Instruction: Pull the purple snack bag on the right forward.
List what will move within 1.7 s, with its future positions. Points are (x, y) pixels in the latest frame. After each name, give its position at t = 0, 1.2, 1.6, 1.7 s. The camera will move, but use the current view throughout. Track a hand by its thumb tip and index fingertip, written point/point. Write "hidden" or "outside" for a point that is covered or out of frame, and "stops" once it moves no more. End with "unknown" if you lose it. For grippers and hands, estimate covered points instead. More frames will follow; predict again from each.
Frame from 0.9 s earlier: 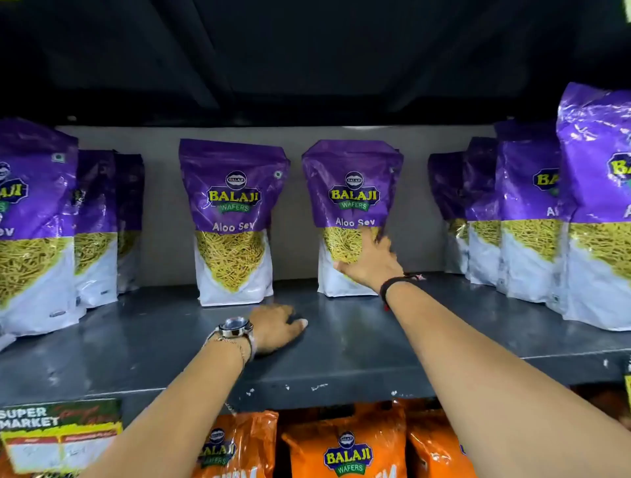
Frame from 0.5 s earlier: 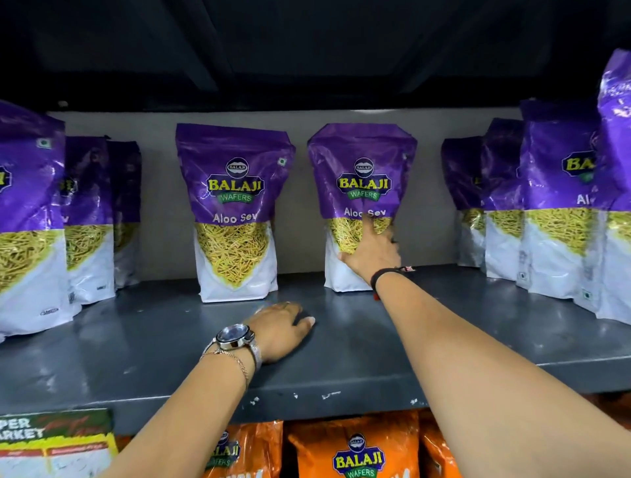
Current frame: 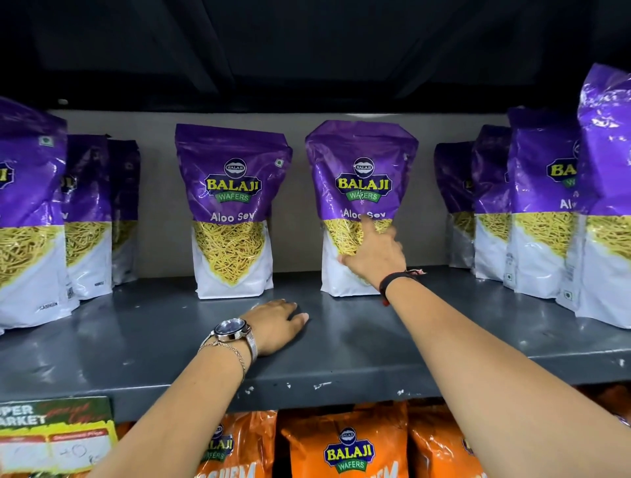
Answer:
purple Balaji Aloo Sev snack bag: (361, 208) (395, 209) (403, 209) (403, 209)
right hand: (340, 255)/(364, 216) (363, 279)/(396, 214) (368, 285)/(405, 212) (368, 286)/(405, 211)

